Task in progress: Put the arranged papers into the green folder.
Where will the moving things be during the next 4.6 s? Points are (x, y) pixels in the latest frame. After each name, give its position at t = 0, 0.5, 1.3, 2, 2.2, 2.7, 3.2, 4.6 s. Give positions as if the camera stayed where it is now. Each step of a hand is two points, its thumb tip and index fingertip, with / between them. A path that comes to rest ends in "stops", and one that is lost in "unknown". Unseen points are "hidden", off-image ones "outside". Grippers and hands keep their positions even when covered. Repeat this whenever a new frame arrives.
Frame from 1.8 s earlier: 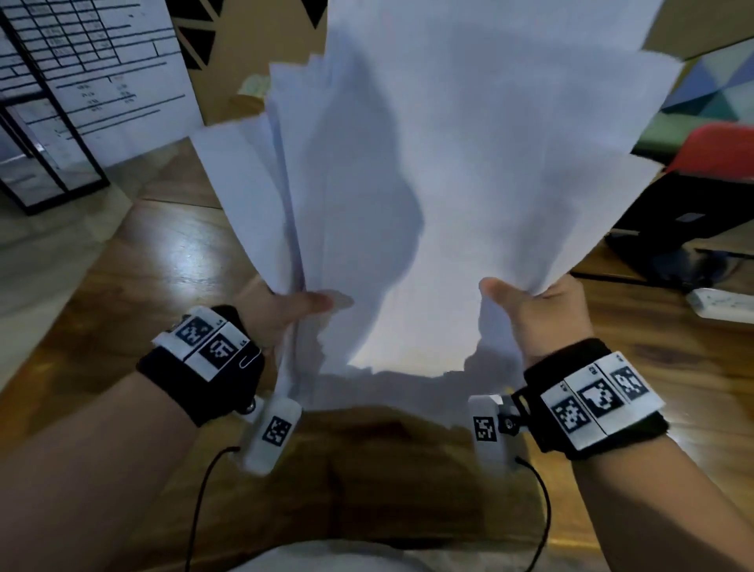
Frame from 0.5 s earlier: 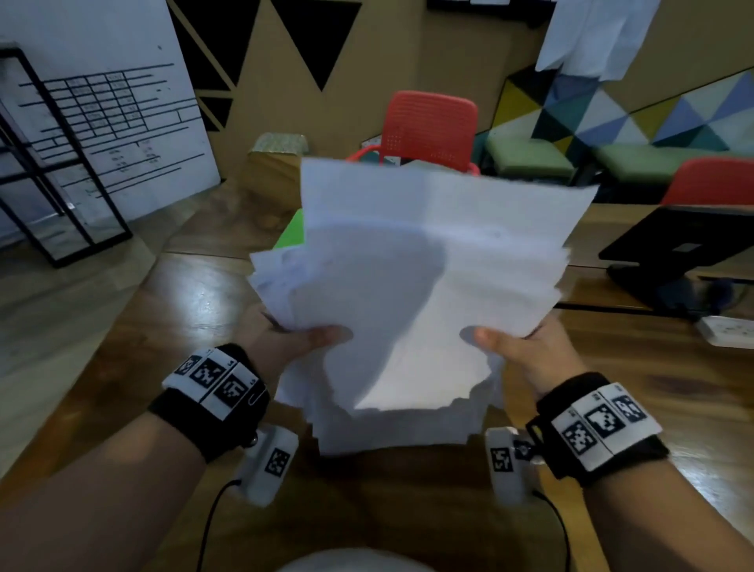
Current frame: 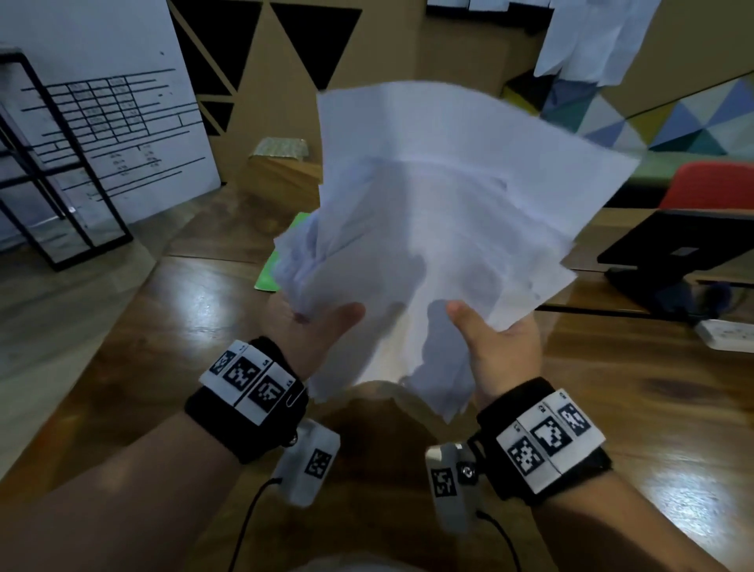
stack of white papers: (418, 248) (394, 296) (411, 291) (405, 315) (399, 310) (392, 290) (396, 298) (397, 310)
left hand: (366, 302)/(340, 283) (347, 331)/(340, 295) (345, 292)/(331, 287) (356, 291)/(338, 284) (365, 285)/(352, 274) (339, 182)/(343, 176) (338, 217)/(312, 211) (355, 241)/(354, 253)
right hand: (447, 304)/(470, 282) (441, 322)/(456, 289) (478, 262)/(524, 222) (509, 250)/(530, 216) (438, 290)/(463, 260) (466, 247)/(473, 225) (448, 271)/(490, 232) (471, 234)/(469, 262)

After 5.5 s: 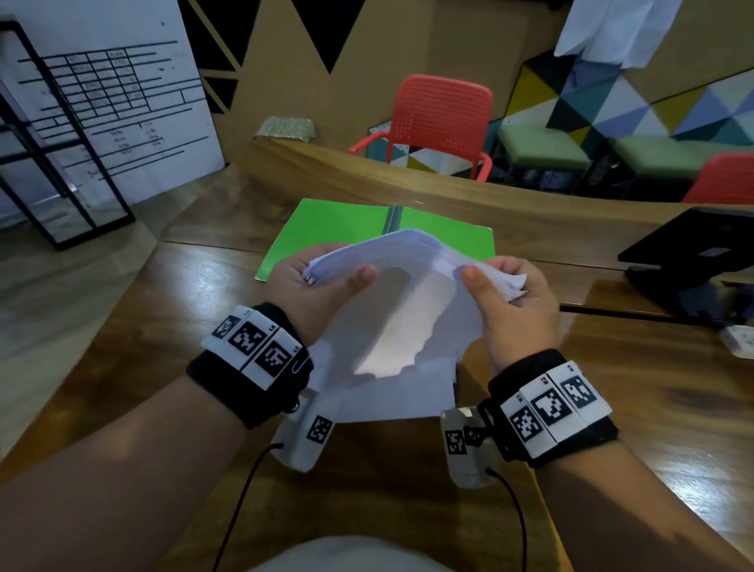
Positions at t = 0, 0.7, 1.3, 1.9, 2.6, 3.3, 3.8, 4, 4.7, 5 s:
stack of white papers: (401, 321) (416, 287) (410, 321) (407, 315) (400, 315) (404, 317) (424, 312) (402, 310) (392, 328) (391, 331)
left hand: (376, 267)/(362, 253) (356, 257)/(341, 262) (345, 231)/(358, 245) (367, 271)/(354, 270) (369, 251)/(363, 255) (369, 274)/(357, 276) (340, 341)/(326, 322) (309, 293)/(304, 279) (303, 283)/(309, 287) (301, 278)/(301, 273)
right hand: (457, 267)/(485, 269) (474, 283)/(489, 251) (502, 251)/(497, 239) (493, 244)/(502, 265) (499, 244)/(511, 242) (457, 275)/(523, 212) (474, 273)/(485, 258) (488, 275)/(493, 251) (495, 298)/(491, 310) (495, 291)/(498, 301)

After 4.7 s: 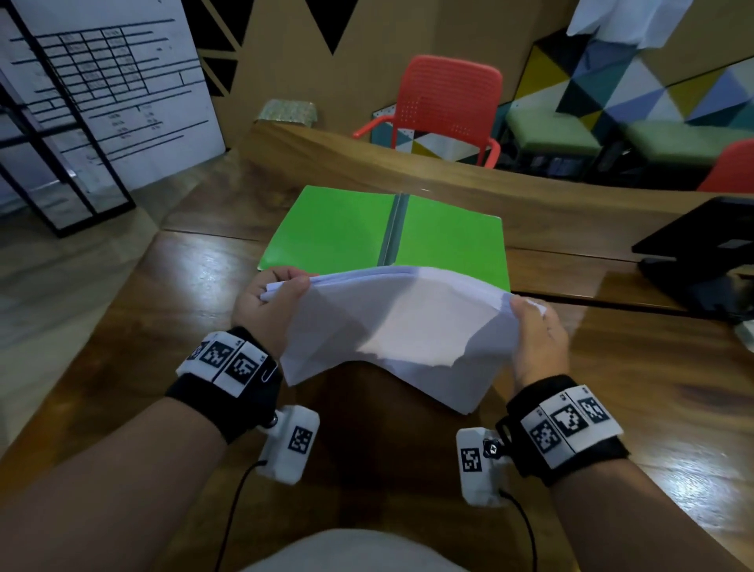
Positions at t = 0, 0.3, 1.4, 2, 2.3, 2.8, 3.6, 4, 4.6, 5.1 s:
stack of white papers: (401, 324) (399, 327) (404, 327) (401, 323) (405, 326) (400, 322) (414, 313) (419, 281) (410, 295) (417, 290)
left hand: (307, 277)/(314, 281) (305, 271)/(306, 266) (333, 278)/(310, 274) (324, 273)/(310, 253) (344, 288)/(318, 271) (335, 297)/(317, 293) (418, 277)/(382, 281) (362, 239)/(339, 254) (369, 227)/(371, 204) (377, 235)/(369, 200)
right hand: (509, 294)/(505, 306) (509, 286)/(512, 296) (494, 295)/(505, 295) (488, 279)/(521, 285) (489, 319)/(491, 288) (467, 318)/(492, 306) (426, 264)/(437, 260) (512, 250)/(511, 228) (507, 242)/(510, 254) (506, 234)/(525, 216)

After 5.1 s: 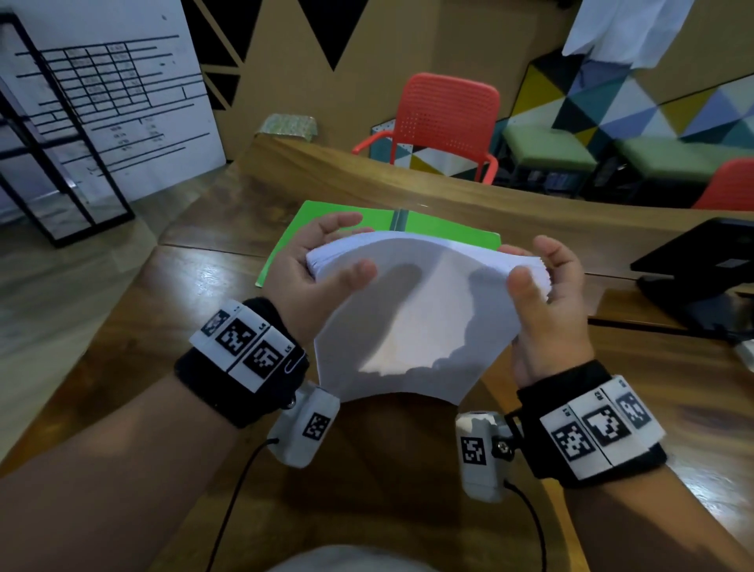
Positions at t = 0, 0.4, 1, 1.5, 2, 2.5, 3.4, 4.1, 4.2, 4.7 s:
stack of white papers: (418, 316) (413, 321) (413, 328) (417, 323) (423, 327) (429, 327) (399, 326) (404, 336) (404, 334) (422, 323)
left hand: (378, 261)/(370, 225) (368, 271)/(369, 279) (346, 249)/(370, 243) (364, 270)/(363, 292) (437, 264)/(414, 295) (320, 320)/(314, 308) (297, 281)/(318, 284) (333, 312)/(325, 308) (331, 307)/(314, 303) (424, 286)/(413, 285)
right hand: (509, 264)/(527, 241) (456, 281)/(476, 283) (502, 266)/(493, 279) (470, 282)/(488, 282) (420, 261)/(444, 222) (508, 274)/(531, 283) (496, 294)/(495, 314) (475, 332)/(490, 322) (479, 331)/(491, 321) (445, 290)/(451, 288)

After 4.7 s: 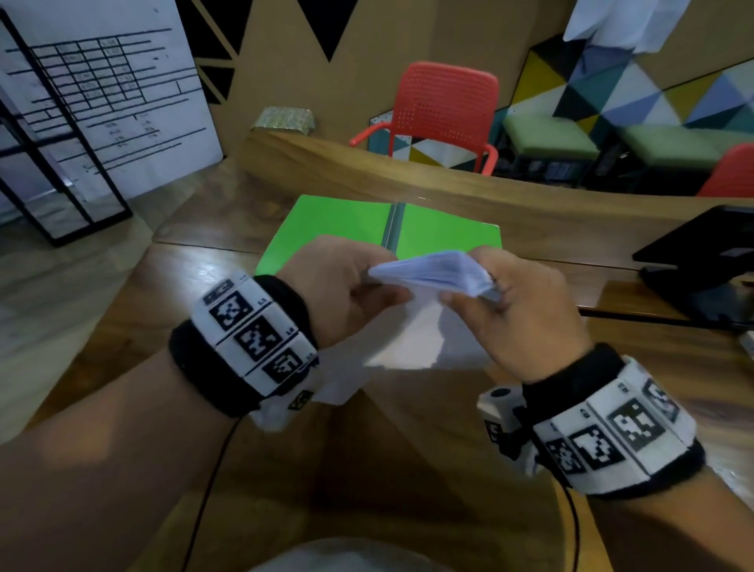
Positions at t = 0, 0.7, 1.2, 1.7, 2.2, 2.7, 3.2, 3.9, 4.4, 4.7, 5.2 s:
stack of white papers: (415, 321) (400, 304) (400, 301) (404, 310) (402, 316) (401, 309) (410, 309) (422, 300) (399, 326) stops
left hand: (416, 282)/(405, 281) (344, 298)/(341, 303) (321, 225)/(349, 228) (354, 261)/(351, 273) (356, 269)/(352, 270) (379, 265)/(360, 243) (364, 270)/(356, 290) (310, 307)/(295, 291) (309, 286)/(304, 299) (298, 283)/(311, 288) (330, 300)/(311, 299)
right hand: (438, 286)/(445, 284) (442, 291)/(468, 287) (475, 257)/(497, 250) (453, 279)/(462, 264) (455, 275)/(461, 280) (452, 268)/(463, 251) (487, 249)/(535, 208) (516, 261)/(526, 266) (507, 299)/(493, 303) (500, 285)/(493, 305) (474, 322)/(490, 311)

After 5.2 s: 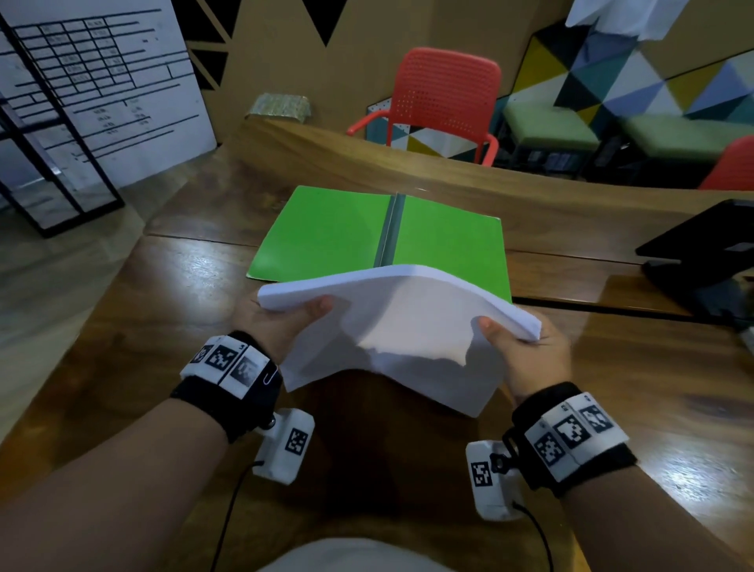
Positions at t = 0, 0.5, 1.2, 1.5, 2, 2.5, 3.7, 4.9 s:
stack of white papers: (398, 328) (422, 331) (414, 240) (425, 247) (438, 256) (464, 260) (396, 404) (391, 425)
green folder: (389, 238) (389, 238) (389, 238) (389, 238) (349, 188) (346, 147) hidden (239, 550)
left hand: (330, 298)/(310, 297) (432, 299)/(405, 221) (363, 193)/(362, 193) (337, 208)/(323, 231) (325, 265)/(257, 237) (290, 213)/(275, 207) (261, 347)/(296, 276) (312, 377)/(340, 300)
right hand: (479, 321)/(495, 310) (449, 278)/(443, 281) (449, 267)/(450, 252) (462, 265)/(461, 243) (465, 272)/(465, 254) (490, 273)/(495, 265) (446, 420)/(451, 391) (433, 423)/(459, 423)

